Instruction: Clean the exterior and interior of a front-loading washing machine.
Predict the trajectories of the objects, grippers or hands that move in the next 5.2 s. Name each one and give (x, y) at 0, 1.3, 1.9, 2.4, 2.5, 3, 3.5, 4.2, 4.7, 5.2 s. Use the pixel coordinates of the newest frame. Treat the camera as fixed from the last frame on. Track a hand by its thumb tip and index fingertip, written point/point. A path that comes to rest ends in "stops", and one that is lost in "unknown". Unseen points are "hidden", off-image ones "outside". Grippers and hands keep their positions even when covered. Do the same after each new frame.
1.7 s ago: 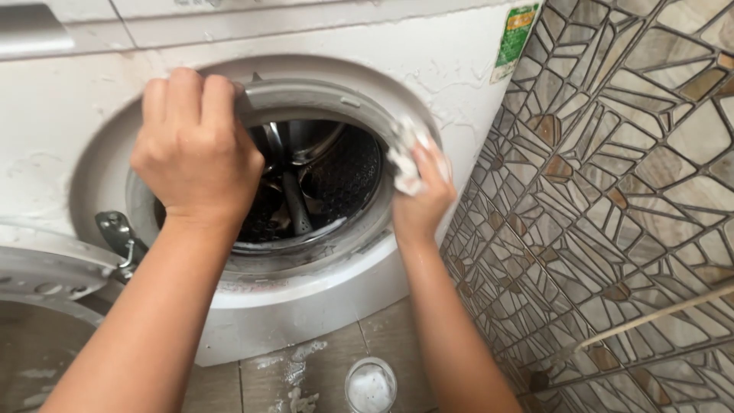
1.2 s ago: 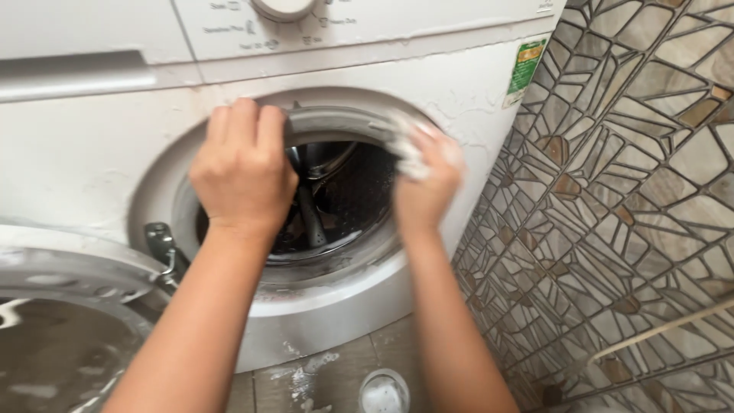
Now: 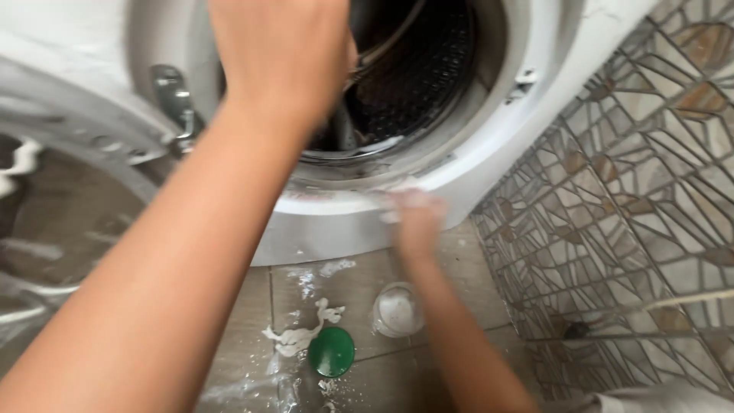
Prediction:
white cleaning rag: (396, 202) (352, 182) (388, 175) (402, 168) (397, 172) (405, 142) (388, 162) (377, 178) (329, 168) (389, 160)
right hand: (390, 206)/(385, 195) (356, 182)/(353, 166) (393, 184)/(382, 170) (413, 174)/(396, 165) (402, 177)/(390, 169) (419, 156)/(409, 134) (401, 175)/(383, 153) (388, 182)/(375, 177) (339, 168)/(334, 163) (396, 168)/(406, 172)

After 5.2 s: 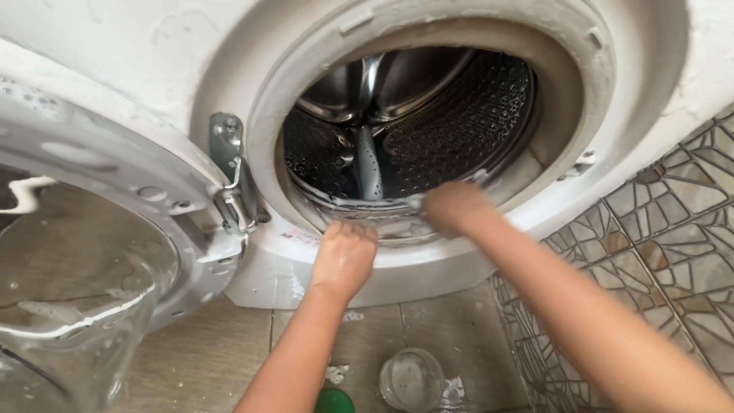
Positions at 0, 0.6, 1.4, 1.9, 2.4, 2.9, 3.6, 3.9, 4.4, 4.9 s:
white cleaning rag: (420, 206) (422, 201) (291, 186) (439, 84) (332, 95) (268, 180) (268, 139) (282, 160) (326, 205) (336, 165)
left hand: (360, 243)/(361, 241) (361, 239)/(360, 236) (224, 141)/(329, 79) (213, 145)/(315, 55) (270, 114)/(330, 17) (272, 106)/(327, 26) (256, 107)/(322, 21) (257, 114)/(318, 22) (257, 117)/(318, 22) (270, 135)/(329, 26)
right hand: (426, 215)/(435, 220) (438, 216)/(428, 210) (285, 116)/(259, 135) (507, 67)/(481, 38) (353, 23)/(346, 40) (255, 135)/(249, 122) (265, 148)/(273, 126) (270, 126)/(272, 111) (343, 208)/(338, 205) (293, 199)/(309, 212)

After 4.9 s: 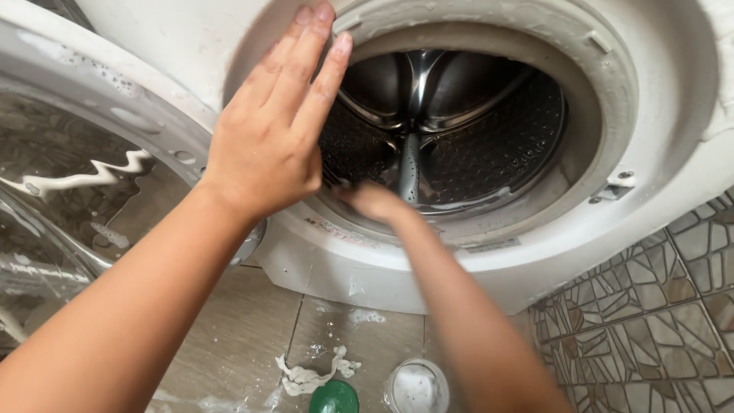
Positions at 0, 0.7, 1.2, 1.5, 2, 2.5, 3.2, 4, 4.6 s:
white cleaning rag: (373, 164) (394, 82) (506, 118) (527, 111) (520, 111) (442, 95) (479, 88) (514, 116) (532, 118)
left hand: (299, 122)/(343, 38) (290, 137)/(343, 51) (335, 146)/(362, 57) (435, 65)/(429, 36) (402, 33)/(411, 29) (406, 32)/(401, 40) (376, 46)/(370, 47) (517, 120)/(520, 95) (538, 100)/(551, 93)
right hand: (335, 191)/(350, 206) (525, 53)/(497, 5) (551, 116)/(542, 95) (562, 113)/(554, 105) (569, 111)/(554, 94) (450, 61)/(458, 44) (551, 94)/(540, 48) (517, 124)/(513, 103) (681, 114)/(678, 81)

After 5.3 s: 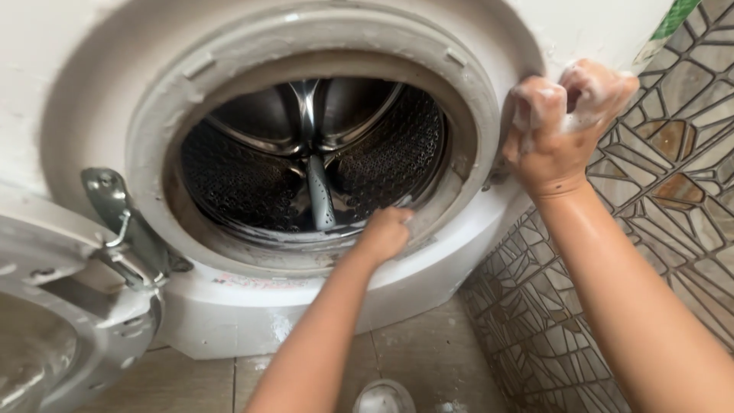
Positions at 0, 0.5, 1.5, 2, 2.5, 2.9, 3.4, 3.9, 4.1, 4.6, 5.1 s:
white cleaning rag: (407, 215) (406, 204) (321, 234) (350, 214) (391, 220) (442, 206) (445, 208) (463, 205) (432, 245) (456, 245) (457, 226)
left hand: (400, 225)/(415, 208) (405, 215)/(409, 218) (315, 233)/(321, 229) (329, 191)/(352, 181) (400, 220)/(392, 211) (438, 213)/(436, 200) (444, 213)/(445, 204) (448, 215)/(459, 202) (421, 251)/(433, 241) (440, 250)/(455, 242) (436, 236)/(446, 226)
right hand: (531, 92)/(526, 102) (536, 112)/(533, 118) (550, 122)/(547, 121) (550, 125)/(548, 125) (543, 124)/(543, 115) (541, 121)/(545, 110) (537, 128)/(543, 118) (544, 127)/(544, 118) (541, 126)/(544, 120) (547, 124)/(545, 117) (543, 126)/(539, 116)

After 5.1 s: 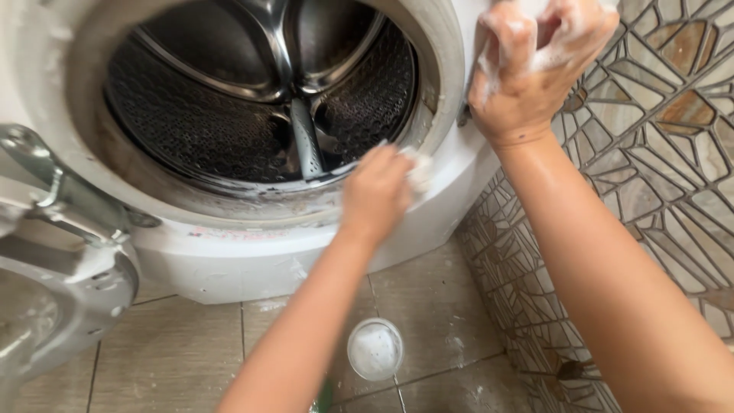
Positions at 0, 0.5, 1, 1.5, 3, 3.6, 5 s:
white cleaning rag: (416, 170) (429, 119) (432, 106) (423, 81) (318, 99) (219, 79) (283, 76)
left hand: (394, 181)/(403, 170) (422, 103)/(418, 86) (426, 90)/(421, 86) (401, 52)/(399, 47) (217, 88)/(186, 28) outside (161, 8)/outside
right hand: (504, 35)/(492, 19) (507, 41)/(496, 35) (501, 44)/(490, 39) (495, 49)/(489, 34) (315, 101)/(318, 76) (227, 74)/(229, 60) (282, 43)/(275, 36)

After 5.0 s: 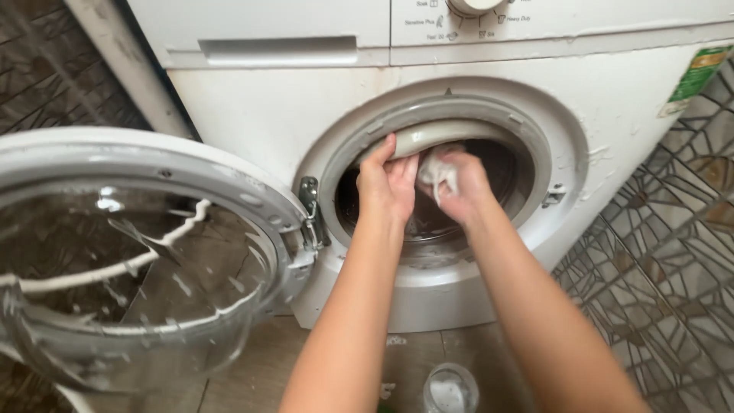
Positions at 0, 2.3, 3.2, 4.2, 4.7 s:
white cleaning rag: (437, 173) hidden hidden (339, 198) (347, 178)
right hand: (442, 156)/(437, 152) (346, 156)/(344, 151) (330, 178)/(324, 165) (338, 198)/(335, 190) (338, 174)/(337, 163)

